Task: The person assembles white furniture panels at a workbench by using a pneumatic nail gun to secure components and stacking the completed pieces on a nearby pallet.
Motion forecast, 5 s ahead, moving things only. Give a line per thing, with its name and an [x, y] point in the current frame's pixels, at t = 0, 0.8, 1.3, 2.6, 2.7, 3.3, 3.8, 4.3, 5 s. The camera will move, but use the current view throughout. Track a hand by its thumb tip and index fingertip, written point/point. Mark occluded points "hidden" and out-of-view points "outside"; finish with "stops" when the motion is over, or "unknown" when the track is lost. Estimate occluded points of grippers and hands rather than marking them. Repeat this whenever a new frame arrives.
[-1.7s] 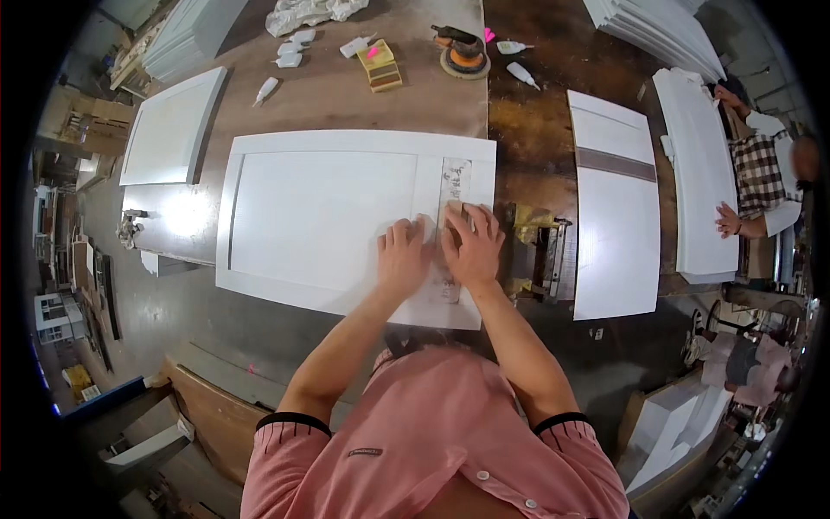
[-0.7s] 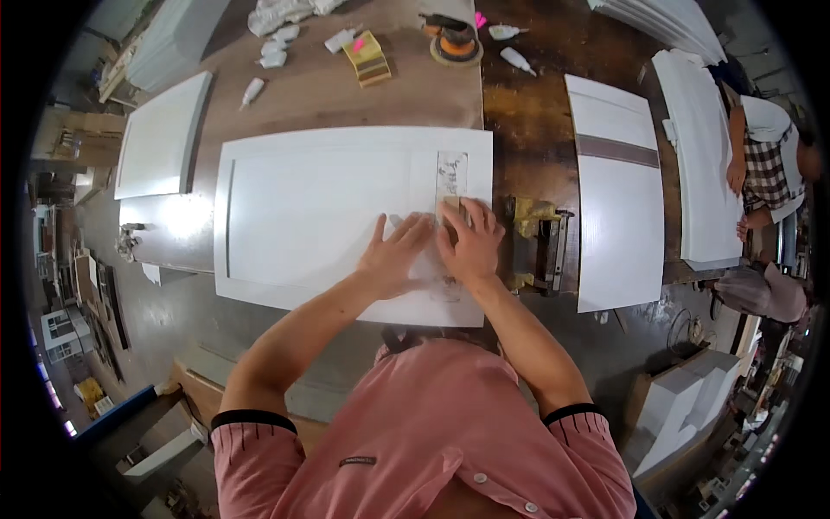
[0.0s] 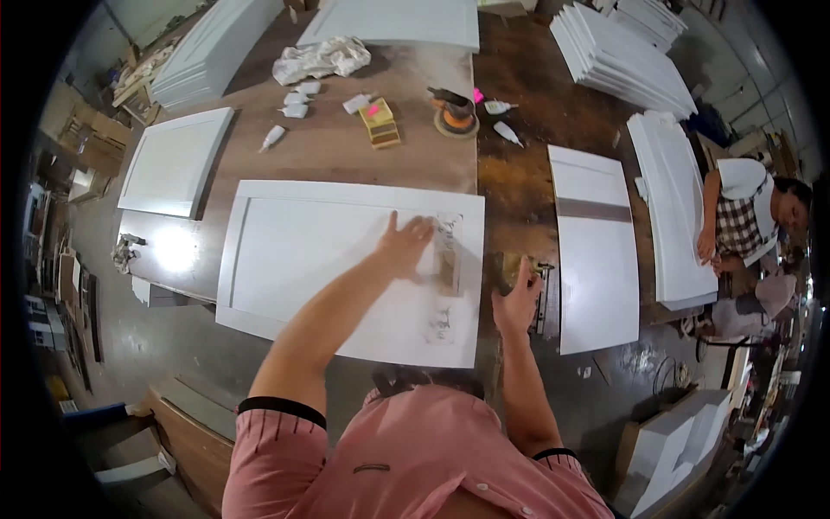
yellow pneumatic nail gun: [525, 279] [457, 226] [452, 223] [441, 342] [440, 339] [560, 321] [575, 325] [583, 299] [520, 273]
left hand: [415, 282]/[430, 229] [425, 278]/[425, 236] [423, 281]/[426, 236] [404, 340]/[406, 300] [406, 339]/[405, 298] [473, 348]/[467, 299] [468, 376]/[476, 342] [487, 317]/[494, 289] [393, 363]/[391, 325]
right hand: [495, 291]/[527, 259] [440, 220]/[435, 205] [437, 217]/[435, 203] [432, 354]/[430, 317] [432, 353]/[435, 317] [610, 331]/[598, 289] [611, 333]/[602, 306] [605, 299]/[605, 261] [440, 288]/[460, 251]

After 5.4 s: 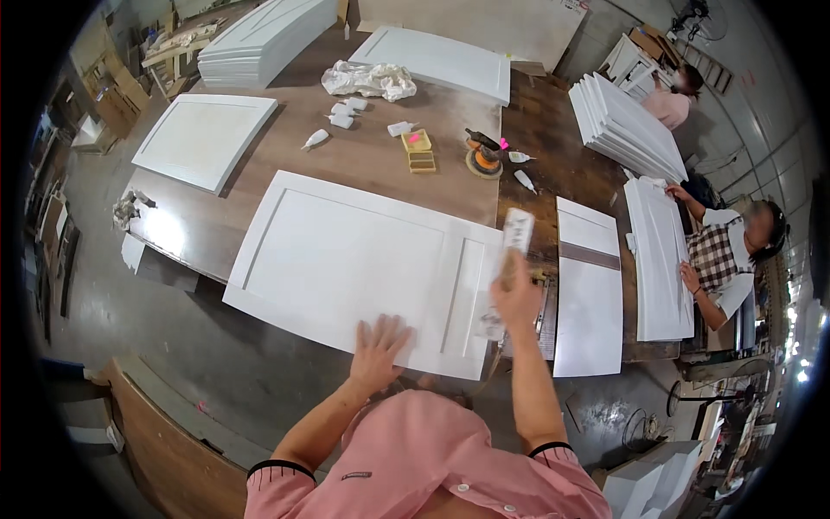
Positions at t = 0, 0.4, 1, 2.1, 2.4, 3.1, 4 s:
white cabinet door panel: [364, 270] [352, 280] [388, 195] [293, 489] outside outside outside
white template strip with wooden handle: [506, 272] [556, 318] hidden hidden hidden hidden hidden
left hand: [401, 368]/[409, 330] [389, 369]/[405, 338] [376, 313]/[345, 293] outside outside outside outside/[393, 517]
right hand: [500, 281]/[516, 253] [552, 332]/[570, 311] [557, 278]/[552, 259] [322, 446]/[316, 436] [311, 514]/[314, 508] outside [346, 462]/[351, 456]

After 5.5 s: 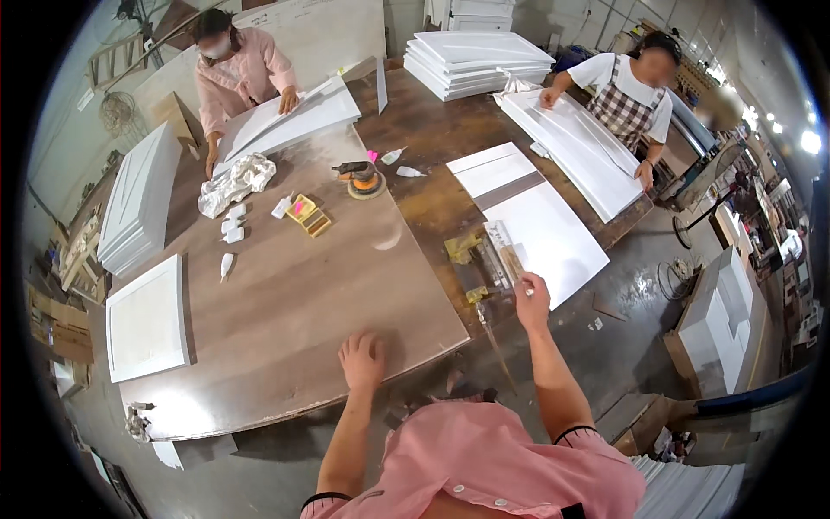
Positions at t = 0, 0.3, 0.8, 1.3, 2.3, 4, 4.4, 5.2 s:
left hand: [380, 344]/[373, 335] [375, 343]/[371, 334] [377, 345]/[371, 339] [390, 359]/[383, 344] [359, 403]/[342, 381] [681, 341]/[678, 339] [686, 291]/[681, 290] [689, 179]/[684, 178]
right hand: [518, 283]/[523, 276] [508, 255]/[514, 247] [511, 252]/[519, 239] [368, 341]/[368, 325] [350, 387]/[347, 380] [623, 430]/[619, 435] [652, 381]/[647, 385] [683, 249]/[683, 250]

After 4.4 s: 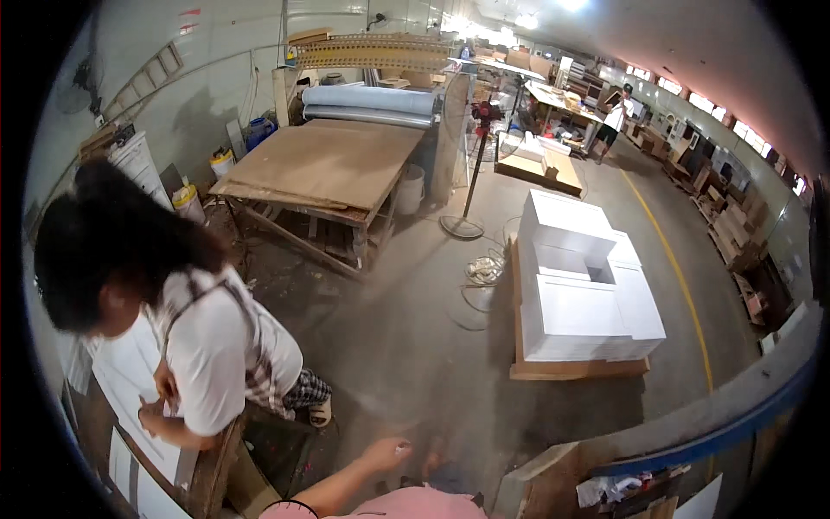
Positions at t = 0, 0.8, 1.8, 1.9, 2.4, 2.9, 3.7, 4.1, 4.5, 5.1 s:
stack of white door panels: [92, 297] [92, 297] [92, 297] [92, 297] [92, 302] [97, 315] [111, 333] [114, 334] [111, 320] [100, 301]
left hand: [413, 451]/[413, 443] [355, 229]/[353, 231] [149, 242]/[143, 249] [133, 246]/[126, 255] [117, 266]/[115, 277] [121, 267]/[124, 277] [115, 250]/[118, 262] [121, 252]/[126, 265] [123, 283]/[130, 291] [119, 261]/[126, 277]
right hand: [490, 505]/[488, 510] [443, 294]/[445, 296] [194, 207]/[194, 211] [175, 205]/[174, 209] [102, 237]/[100, 246] [90, 259]/[88, 263] [62, 351]/[68, 363] [62, 343]/[66, 354] [74, 286]/[75, 299] [106, 240]/[109, 252]

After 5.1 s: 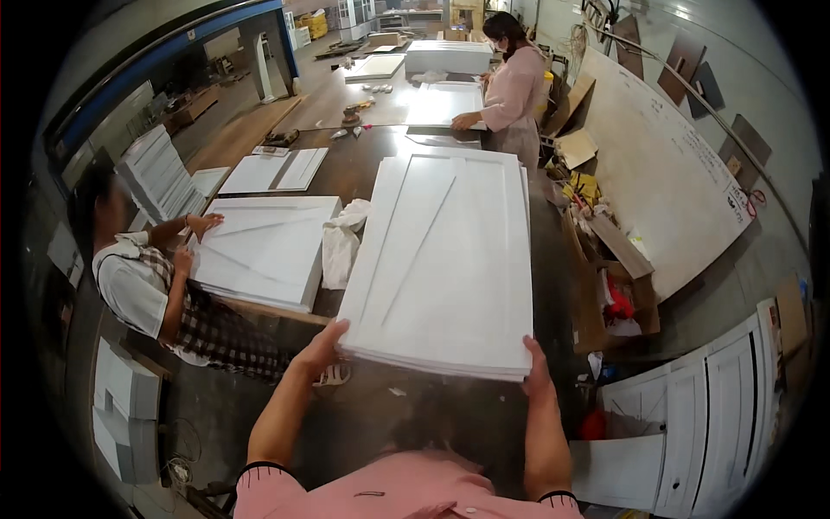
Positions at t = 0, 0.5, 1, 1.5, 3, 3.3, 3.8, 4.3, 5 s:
stack of white door panels: [444, 262] [461, 306] [466, 295] [463, 279] [421, 227] [412, 226] [321, 379] outside [154, 484]
left hand: [348, 323]/[355, 324] [418, 440]/[414, 416] [426, 204]/[421, 207] [438, 189]/[441, 203] [290, 251]/[297, 247] [279, 238]/[286, 235] [263, 502]/[263, 483] unknown
right hand: [529, 339]/[513, 333] [537, 416]/[525, 397] [558, 430]/[543, 415] [601, 403]/[586, 390] [657, 258]/[639, 249] [635, 235]/[616, 227] [501, 199]/[479, 195] [222, 372]/[225, 377] [149, 415]/[159, 422]

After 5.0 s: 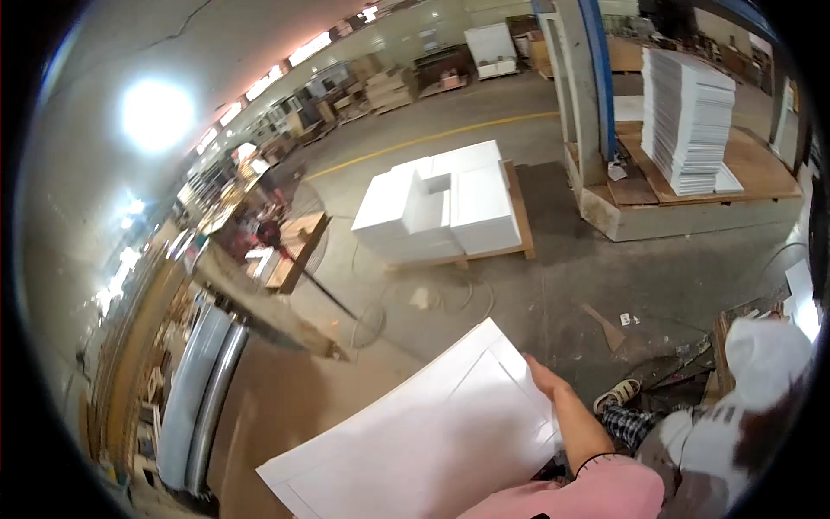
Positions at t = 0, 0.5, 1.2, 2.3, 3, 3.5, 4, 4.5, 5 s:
stack of white door panels: [421, 441] [519, 256] [673, 186] hidden hidden hidden hidden hidden hidden
left hand: [291, 486]/[312, 479] [400, 263]/[416, 269] [613, 134]/[618, 143] unknown
right hand: [526, 351]/[517, 356] [631, 234]/[620, 240] [739, 263]/[734, 259] [810, 248]/[809, 269] unknown

